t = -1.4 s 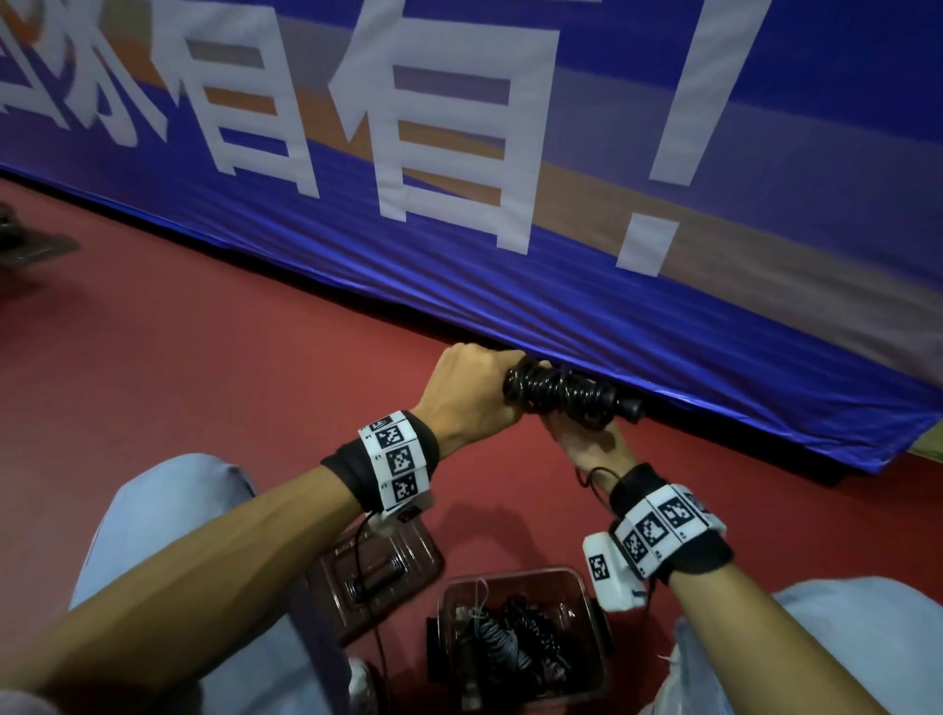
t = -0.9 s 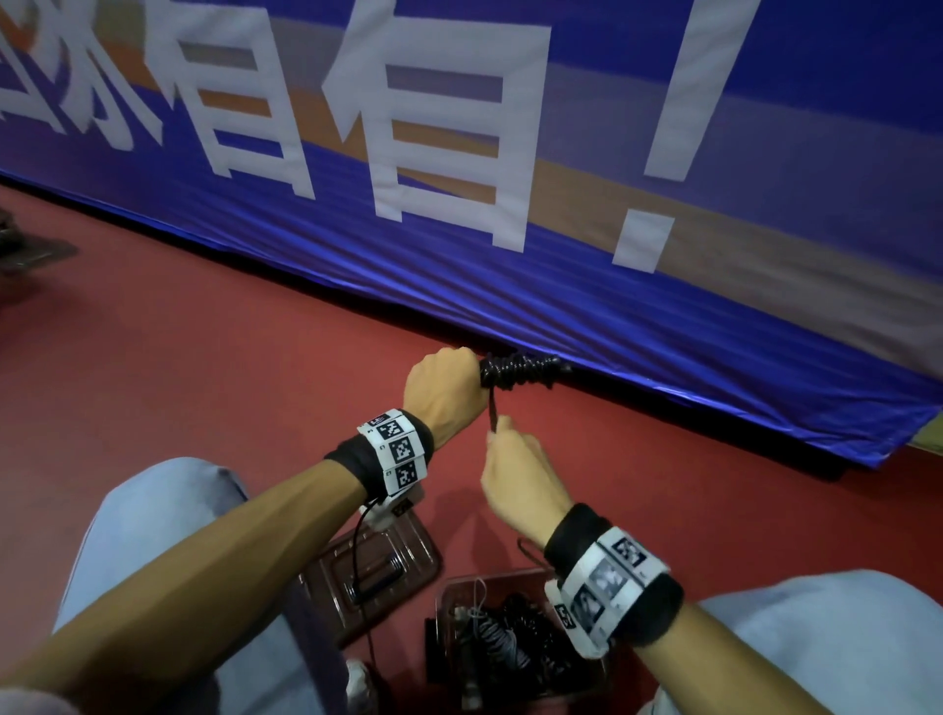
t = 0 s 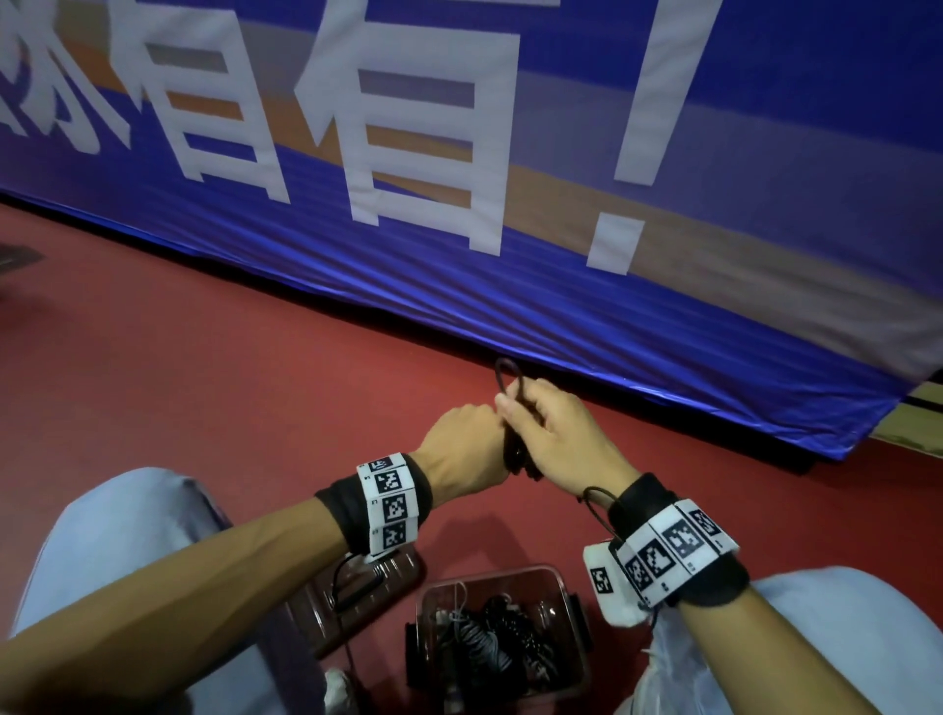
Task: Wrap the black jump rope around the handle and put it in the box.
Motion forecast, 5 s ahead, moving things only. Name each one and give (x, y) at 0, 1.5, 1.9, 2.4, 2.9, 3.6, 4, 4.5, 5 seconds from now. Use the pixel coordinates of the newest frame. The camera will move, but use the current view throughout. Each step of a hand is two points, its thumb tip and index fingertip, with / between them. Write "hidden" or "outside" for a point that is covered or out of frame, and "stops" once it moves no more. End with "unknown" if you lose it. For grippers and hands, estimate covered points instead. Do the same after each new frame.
black jump rope: (517, 442) (530, 405) (537, 392) (523, 404) (538, 431) (519, 416) (523, 431) (514, 419) (497, 437)
left hand: (504, 442)/(507, 426) (514, 408)/(527, 423) (532, 394)/(530, 408) (515, 401)/(516, 410) (518, 408)/(531, 411) (503, 353)/(519, 395) (520, 384)/(527, 399) (505, 380)/(503, 392) (504, 388)/(508, 387)
right hand: (500, 399)/(504, 422) (544, 364)/(543, 376) (553, 362)/(554, 374) (527, 378)/(524, 388) (548, 350)/(515, 377) (529, 364)/(505, 377) (538, 362)/(515, 380) (530, 362)/(517, 381) (513, 387)/(511, 409)

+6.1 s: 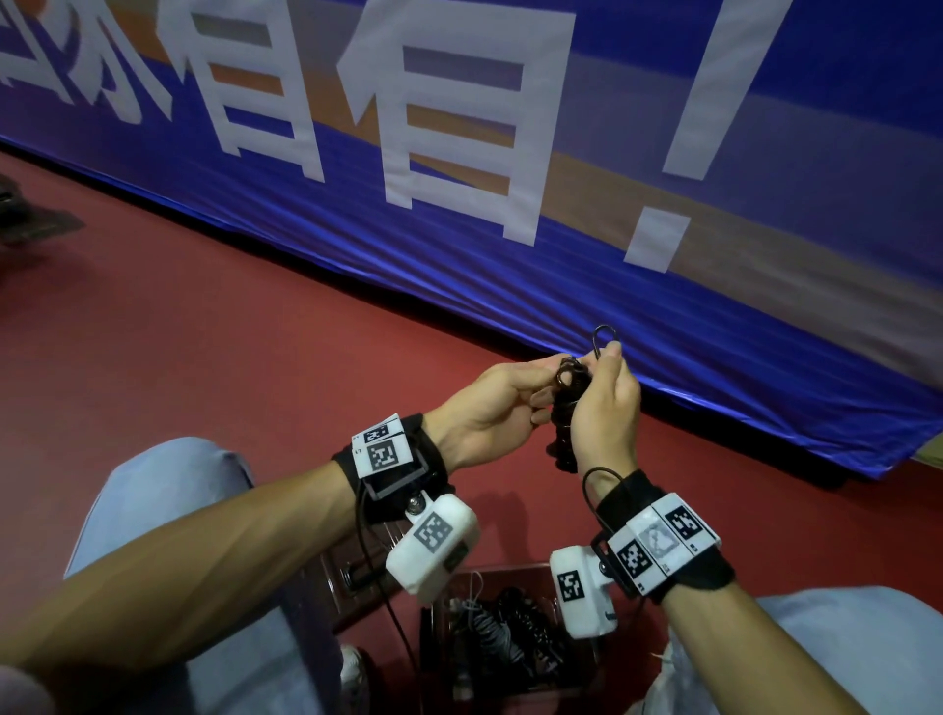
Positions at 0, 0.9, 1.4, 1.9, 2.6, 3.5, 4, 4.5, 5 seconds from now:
black jump rope: (567, 416) (564, 387) (552, 400) (531, 407) (530, 420) (516, 449) (529, 478) (538, 488) (532, 568)
left hand: (564, 371)/(580, 369) (549, 348)/(550, 337) (552, 363)/(554, 352) (535, 365)/(539, 359) (541, 366)/(554, 358) (535, 393)/(517, 377) (496, 401)/(482, 376) (501, 418)/(496, 404) (487, 538)/(485, 546)
right hand: (620, 341)/(574, 366) (571, 358)/(559, 385) (574, 359)/(552, 376) (550, 365)/(534, 392) (551, 368)/(539, 393) (556, 371)/(532, 387) (503, 413)/(517, 410) (499, 476)/(525, 437) (516, 592)/(530, 565)

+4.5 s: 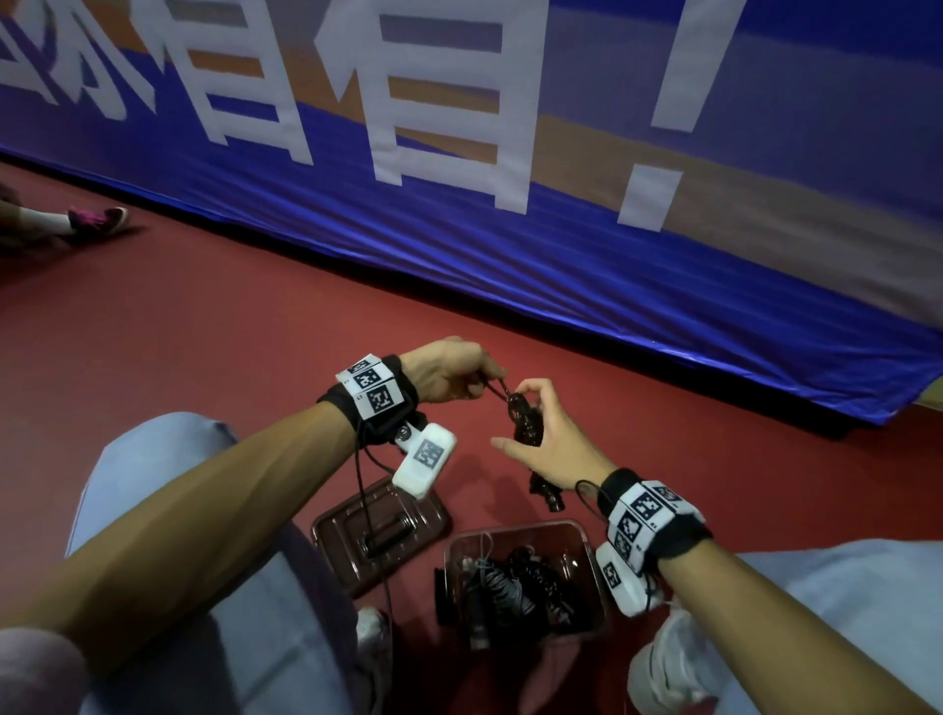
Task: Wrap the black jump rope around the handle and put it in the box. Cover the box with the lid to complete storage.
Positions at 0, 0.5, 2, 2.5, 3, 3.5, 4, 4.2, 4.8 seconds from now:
black jump rope: (535, 447) (537, 527) hidden hidden hidden hidden hidden hidden hidden
translucent brown lid with handle: (382, 531) (382, 531) (382, 531) (378, 521) (381, 529) (423, 482) (524, 580) (532, 588) (524, 583)
translucent brown storage box: (525, 584) (525, 584) (525, 584) (525, 584) (525, 584) (525, 584) (525, 584) (532, 602) (524, 596)
left hand: (496, 382)/(490, 368) (492, 501)/(491, 509) (422, 532)/(424, 537) unknown
right hand: (496, 437)/(520, 398) (523, 550)/(535, 524) (487, 514)/(492, 531) (414, 509)/(437, 510) (428, 513)/(439, 520) (472, 465)/(496, 472) (593, 573)/(608, 583) (603, 587)/(616, 599) (594, 580)/(605, 592)

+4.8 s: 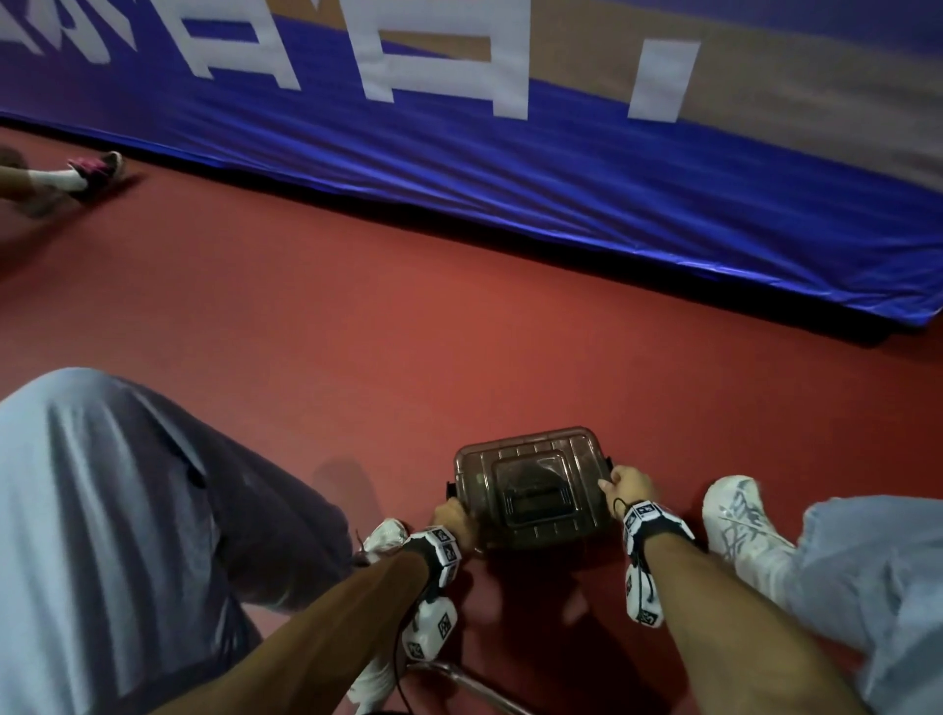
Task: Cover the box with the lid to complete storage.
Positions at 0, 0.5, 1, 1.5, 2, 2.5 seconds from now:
left hand: (474, 513)/(465, 522) (474, 513)/(470, 521) (463, 500)/(455, 501) stops
right hand: (603, 484)/(613, 493) (599, 484)/(613, 499) (588, 501)/(608, 510) (582, 499)/(618, 500) (579, 496)/(606, 502) (590, 496)/(601, 502)

